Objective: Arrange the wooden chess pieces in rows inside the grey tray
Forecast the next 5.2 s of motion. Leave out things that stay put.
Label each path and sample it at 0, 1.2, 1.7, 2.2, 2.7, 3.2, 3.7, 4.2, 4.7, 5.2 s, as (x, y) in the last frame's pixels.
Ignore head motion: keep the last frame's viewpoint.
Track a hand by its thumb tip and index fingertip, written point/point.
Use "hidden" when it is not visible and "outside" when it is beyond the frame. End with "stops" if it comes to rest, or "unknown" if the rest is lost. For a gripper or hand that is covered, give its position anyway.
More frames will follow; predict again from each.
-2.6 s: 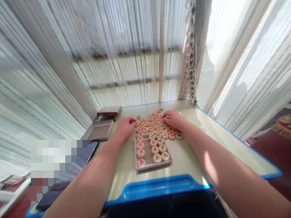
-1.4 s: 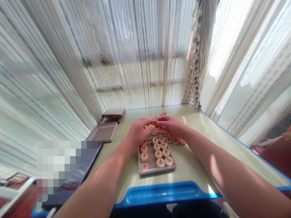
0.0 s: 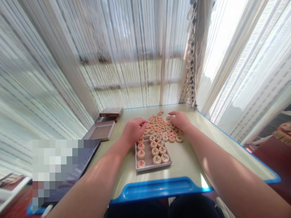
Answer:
round wooden chess piece with red character: hidden hidden hidden hidden hidden hidden hidden (176, 133) (173, 134) (157, 124)
right hand: (171, 116)/(169, 114) (172, 121)/(172, 120) (168, 123)/(169, 122) (167, 121)/(170, 120) (169, 119)/(170, 120) (168, 120)/(169, 119) (172, 118)/(175, 119) (175, 133)/(180, 135) (172, 134)/(177, 135) (156, 128)/(159, 128)

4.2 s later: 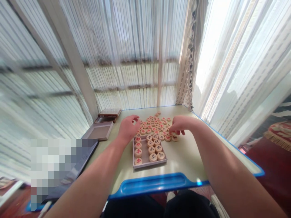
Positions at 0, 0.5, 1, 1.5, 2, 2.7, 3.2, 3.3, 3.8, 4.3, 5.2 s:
round wooden chess piece with red character: (172, 133) (170, 134) (154, 124) (149, 122) (146, 125) (139, 155) (136, 162) (137, 162) stops
left hand: (140, 121)/(139, 118) (138, 120)/(139, 119) (150, 123)/(150, 126) (147, 124)/(147, 124) (142, 122)/(142, 123) (131, 153)/(134, 152) (134, 162)/(136, 157) (134, 163)/(138, 160) (134, 165)/(138, 165) stops
right hand: (171, 133)/(176, 134) (168, 134)/(173, 134) (153, 128)/(156, 128) (147, 126)/(149, 122) (147, 128)/(148, 124) (142, 160)/(141, 157) (140, 165)/(139, 159) (140, 166)/(138, 160) (141, 165)/(140, 163) (148, 163)/(147, 163) (146, 165)/(144, 166)

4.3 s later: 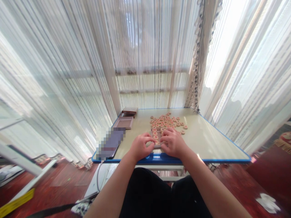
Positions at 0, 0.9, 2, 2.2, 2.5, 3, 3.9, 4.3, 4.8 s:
left hand: (153, 144)/(157, 144) (153, 143)/(156, 144) (151, 140)/(154, 141) (150, 140)/(154, 142) (147, 136)/(150, 133) (148, 135)/(150, 130) (146, 136)/(151, 134) stops
right hand: (163, 144)/(162, 144) (162, 145)/(160, 146) (155, 142)/(159, 142) (157, 139)/(160, 140) (155, 134)/(160, 135) (153, 136)/(158, 136) (153, 122)/(159, 127) (151, 125)/(157, 130) (150, 125)/(156, 131)

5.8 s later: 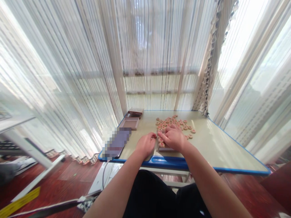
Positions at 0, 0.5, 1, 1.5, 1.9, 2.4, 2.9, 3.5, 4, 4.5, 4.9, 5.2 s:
left hand: (153, 139)/(157, 137) (153, 139)/(156, 137) (152, 139)/(157, 137) (158, 117)/(159, 118) (159, 120)/(163, 121) (160, 123)/(165, 124) (161, 120)/(164, 120) (160, 121)/(163, 119) (159, 121)/(162, 120) (159, 120)/(160, 120) (161, 121)/(166, 121) (161, 125)/(168, 125)
right hand: (159, 133)/(164, 140) (160, 132)/(165, 140) (162, 129)/(165, 140) (169, 113)/(165, 115) (171, 122)/(169, 121) (172, 122)/(170, 122) (177, 118)/(177, 122) (175, 120)/(175, 120) (172, 122)/(170, 122) (172, 122)/(169, 121) (172, 123)/(167, 122) (171, 124)/(166, 125)

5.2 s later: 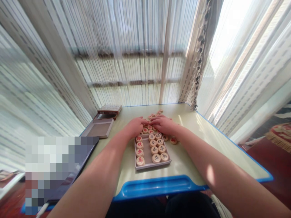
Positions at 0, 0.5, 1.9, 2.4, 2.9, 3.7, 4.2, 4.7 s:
left hand: (141, 126)/(151, 125) (141, 127)/(149, 127) (144, 127)/(143, 126) (144, 126)/(144, 126) (144, 126)/(143, 127) (142, 123)/(142, 122) (142, 118)/(142, 115) (142, 117)/(144, 120)
right hand: (154, 125)/(149, 125) (150, 127)/(150, 127) (153, 125)/(151, 126) (149, 129)/(150, 128) (150, 127)/(150, 126) (158, 119)/(157, 118) (157, 116)/(157, 116) (156, 121)/(158, 121)

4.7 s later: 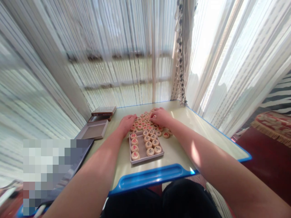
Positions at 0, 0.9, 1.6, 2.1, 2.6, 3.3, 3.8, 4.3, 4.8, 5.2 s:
right hand: (150, 118)/(152, 118) (156, 116)/(156, 116) (155, 116)/(157, 115) (154, 117)/(157, 117) (155, 116)/(155, 115) (155, 120)/(156, 119) (155, 119)/(156, 119) (157, 116)/(156, 116) (156, 120)/(155, 119) (159, 113)/(158, 113)

